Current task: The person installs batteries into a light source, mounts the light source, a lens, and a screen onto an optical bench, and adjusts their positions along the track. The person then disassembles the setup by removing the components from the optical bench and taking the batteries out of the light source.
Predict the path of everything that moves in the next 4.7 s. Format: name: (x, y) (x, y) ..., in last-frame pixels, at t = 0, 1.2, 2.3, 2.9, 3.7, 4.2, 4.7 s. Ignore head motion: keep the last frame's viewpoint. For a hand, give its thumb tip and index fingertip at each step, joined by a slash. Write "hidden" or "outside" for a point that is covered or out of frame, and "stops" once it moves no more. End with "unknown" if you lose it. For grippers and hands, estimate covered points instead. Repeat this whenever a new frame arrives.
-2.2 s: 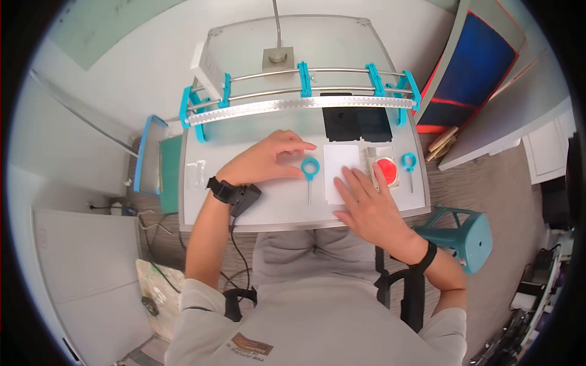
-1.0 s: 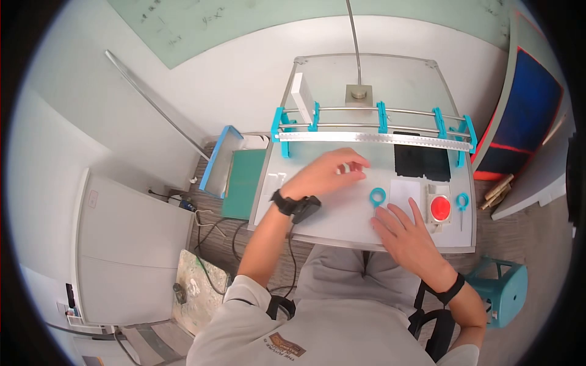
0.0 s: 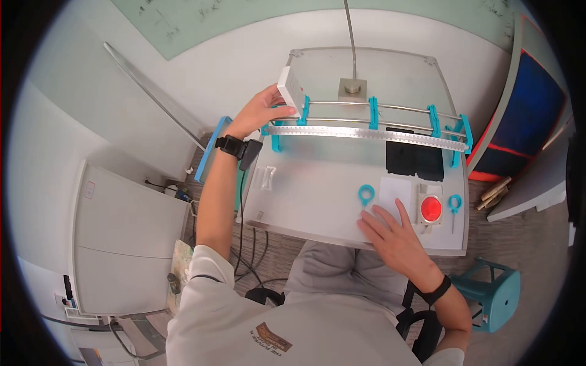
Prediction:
white light source box: (291, 91) (335, 149) (350, 148) (348, 149) (330, 145) stops
white battery cover: hidden hidden (350, 163) (348, 163) (332, 157) stops
left hand: (295, 110)/(295, 86) (322, 162)/(350, 137) (345, 158)/(352, 130) (335, 141)/(352, 132) (305, 122)/(342, 121) (310, 125)/(341, 121) (315, 130)/(343, 124)
right hand: (378, 241)/(365, 221) (356, 176)/(360, 143) (352, 150)/(355, 142) (355, 145)/(351, 136) (340, 168)/(344, 142) (339, 174)/(338, 148) (338, 175)/(340, 151)

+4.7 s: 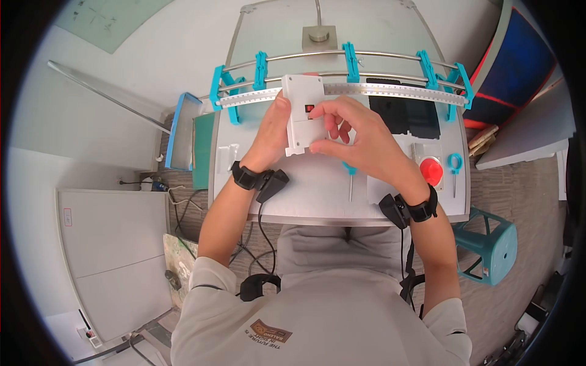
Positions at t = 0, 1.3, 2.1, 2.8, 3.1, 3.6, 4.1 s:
white light source box: (305, 113) (268, 105) (274, 106) (274, 106) (275, 106) (273, 107) (290, 111)
white battery cover: (309, 129) (320, 156) (323, 163) (324, 165) stops
red AA battery: hidden (272, 116) (277, 117) (279, 117) (279, 116) (276, 117) (290, 121)
red AA battery: hidden (275, 124) (280, 125) (280, 124) (282, 124) (278, 124) (290, 130)
left hand: (277, 96)/(313, 81) (223, 86)/(278, 62) (234, 87)/(286, 65) (235, 87)/(287, 67) (237, 89)/(289, 70) (231, 87)/(284, 65) (251, 82)/(308, 75)
right hand: (316, 148)/(315, 117) (331, 152)/(326, 145) (331, 158)/(327, 147) (331, 178)/(321, 153) (331, 179)/(326, 156) (351, 166)/(349, 146) (337, 156)/(337, 138)

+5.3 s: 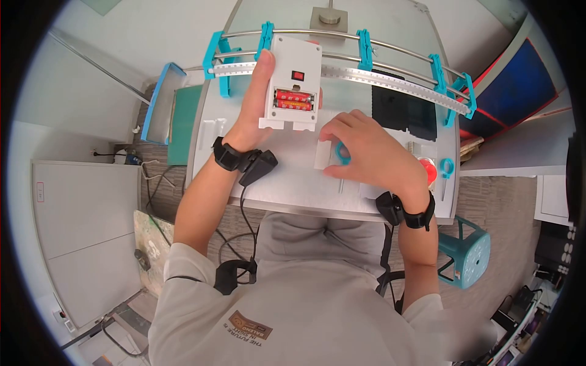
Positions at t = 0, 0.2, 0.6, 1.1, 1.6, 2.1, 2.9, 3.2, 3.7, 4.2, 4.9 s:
white light source box: (295, 84) (296, 84) (294, 84) (296, 85) (314, 125) (317, 120) (261, 63) (264, 63) (266, 64) (266, 65) (297, 79)
red AA battery: (294, 96) (294, 96) (294, 97) (296, 98) (317, 131) (314, 130) (305, 155) (306, 152) stops
red AA battery: (294, 105) (294, 105) (294, 106) (295, 107) (312, 137) (296, 116) (264, 78) (267, 78) (266, 79) (267, 80) (300, 99)
left hand: (257, 43)/(315, 47) (256, 42)/(316, 47) (257, 43)/(317, 47) (261, 47)/(319, 51) (306, 82)/(334, 102) (321, 83)/(339, 104) (216, 33)/(286, 24) (219, 32)/(288, 24) (222, 32)/(290, 25) (224, 33)/(290, 27) (265, 45)/(304, 38)
right hand: (336, 167)/(330, 141) (331, 168)/(325, 143) (332, 167)/(324, 143) (332, 161)/(328, 137) (340, 135)/(316, 117) (327, 137)/(326, 129) (308, 146)/(311, 138) (308, 163)/(311, 142) (313, 161)/(314, 144) (316, 163)/(316, 146) (320, 132)/(319, 108)

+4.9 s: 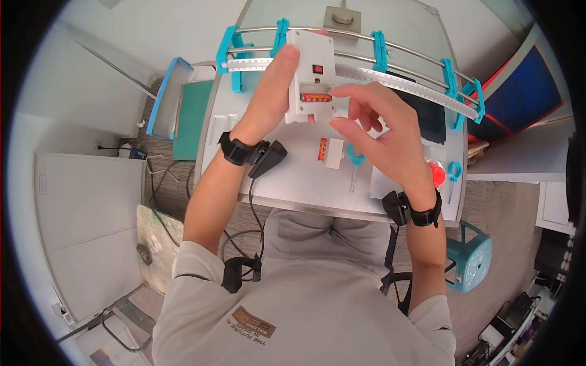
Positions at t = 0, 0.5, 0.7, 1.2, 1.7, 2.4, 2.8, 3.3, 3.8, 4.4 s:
white light source box: (313, 77) (328, 90) (330, 93) (328, 93) (272, 52) (276, 52) (278, 54) stops
red AA battery: (316, 97) (328, 113) (329, 116) (331, 117) (321, 139) (299, 160) (310, 159) (313, 155) stops
left hand: (284, 41)/(321, 37) (319, 63)/(339, 54) (321, 66)/(341, 56) (326, 68)/(344, 62) (229, 29)/(281, 18) (233, 30)/(281, 19) (237, 30)/(285, 20) stops
right hand: (336, 131)/(336, 108) (331, 131)/(332, 111) (331, 132)/(332, 114) (337, 128)/(335, 114) (327, 144)/(325, 136) (307, 162)/(302, 157) (315, 165)/(316, 159) (319, 161)/(319, 150) (322, 159)/(319, 150) (326, 158)/(325, 153)

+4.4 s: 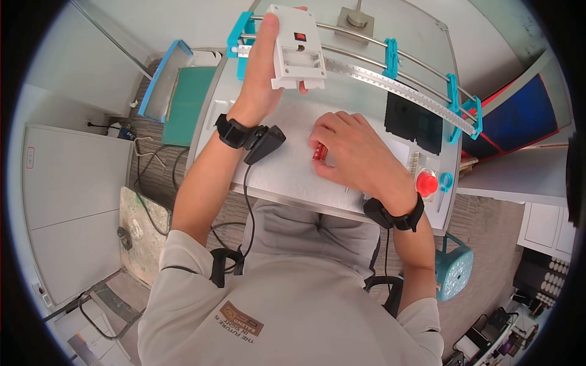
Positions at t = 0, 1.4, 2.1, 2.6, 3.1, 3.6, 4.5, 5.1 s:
white light source box: (299, 48) (326, 108) (292, 127) (292, 131) stops
left hand: (264, 13)/(308, 14) (321, 127)/(337, 45) (291, 167)/(313, 95) (288, 166)/(311, 101) (336, 64)/(323, 56) (376, 1)/(334, 2) outside (379, 5)/(361, 4)
right hand: (326, 155)/(326, 150) (345, 150)/(357, 77) (367, 112)/(371, 75) (379, 100)/(377, 81) (424, 87)/(432, 77) (459, 61)/(486, 95) (452, 50)/(473, 76) (438, 45)/(460, 69)

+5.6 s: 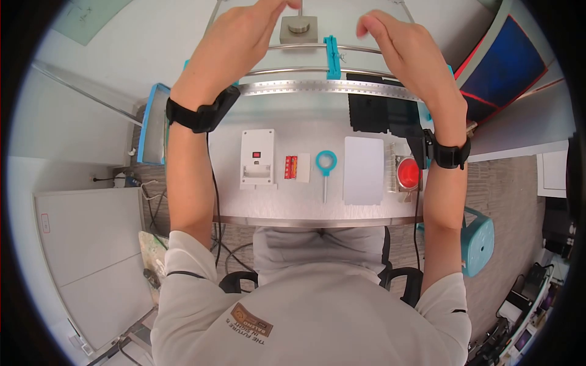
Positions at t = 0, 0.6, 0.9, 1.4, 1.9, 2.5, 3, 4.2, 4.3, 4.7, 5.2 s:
white light source box: (257, 159) (257, 159) (257, 159) (263, 150) (352, 79) (338, 101) (297, 73) (311, 76) (310, 74) (314, 74) (320, 76)
red AA battery: (288, 167) (288, 167) (288, 167) (288, 167) (288, 167) (288, 167) (288, 167) (332, 94) (329, 96) (322, 98) (334, 93)
left hand: (281, 17)/(286, 6) (296, 28)/outside (261, 153)/(266, 112) (264, 182)/(266, 117) (351, 124)/(340, 33) (331, 113)/(340, 87) (269, 61)/(327, 61) (274, 60)/(327, 62) (283, 65)/(326, 65) (306, 84)/(319, 66) (304, 75)/(328, 65)
right hand: (364, 31)/(372, 28) (333, 41)/(347, 2) (371, 83)/(370, 52) (377, 90)/(370, 71) (365, 119)/(369, 124) (350, 142)/(358, 141) (332, 131)/(333, 127) (326, 110)/(326, 82) (327, 110)/(327, 86) (329, 111)/(326, 94) (337, 107)/(338, 92)

